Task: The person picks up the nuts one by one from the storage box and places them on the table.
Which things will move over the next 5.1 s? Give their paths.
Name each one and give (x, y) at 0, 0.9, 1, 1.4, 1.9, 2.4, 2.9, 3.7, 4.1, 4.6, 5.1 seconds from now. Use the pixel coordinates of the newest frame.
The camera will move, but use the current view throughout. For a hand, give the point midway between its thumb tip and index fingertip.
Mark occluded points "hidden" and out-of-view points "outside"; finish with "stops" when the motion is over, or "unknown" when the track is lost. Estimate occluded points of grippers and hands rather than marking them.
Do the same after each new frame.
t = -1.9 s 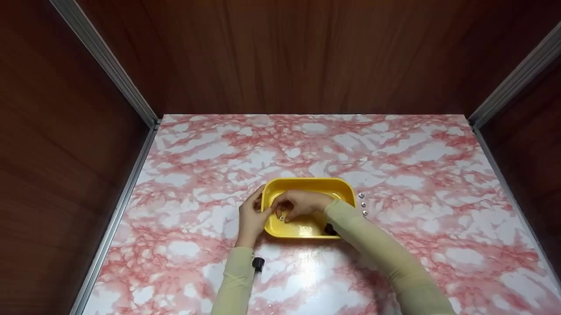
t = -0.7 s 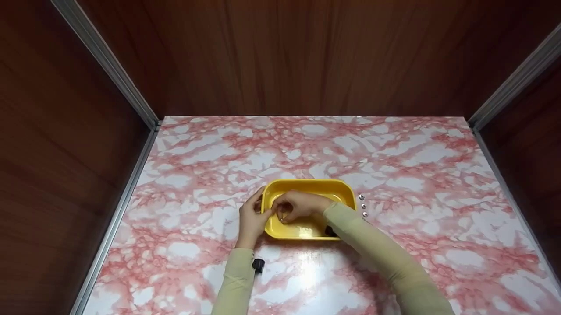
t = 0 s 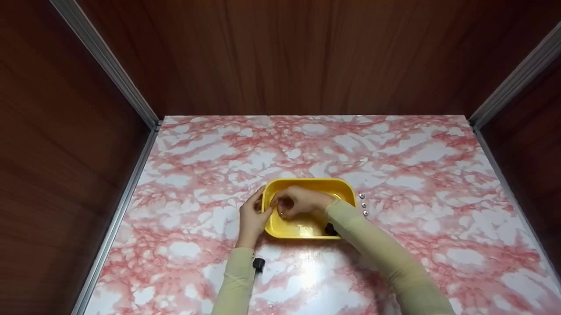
small silver metal nut: (281, 214) (283, 212) (283, 212) (284, 209) (284, 206) (287, 203) (294, 200) (303, 200) (307, 200) (311, 201) (315, 202)
right hand: (283, 208) (284, 206) (285, 206) (285, 203) (285, 200) (287, 197) (293, 193) (301, 192) (307, 193) (310, 194) (315, 195)

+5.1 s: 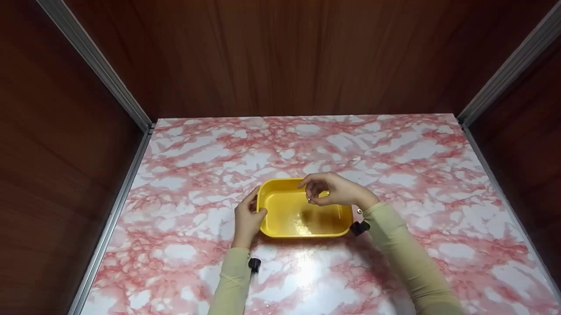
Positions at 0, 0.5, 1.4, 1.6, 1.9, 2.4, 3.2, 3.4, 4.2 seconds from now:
small silver metal nut: (309, 200) (316, 201) (329, 201) (332, 202) (337, 204) (340, 206) (350, 209) (352, 209) (360, 216)
right hand: (309, 193) (316, 193) (330, 194) (333, 195) (339, 199) (344, 203) (354, 207) (356, 207) (365, 212)

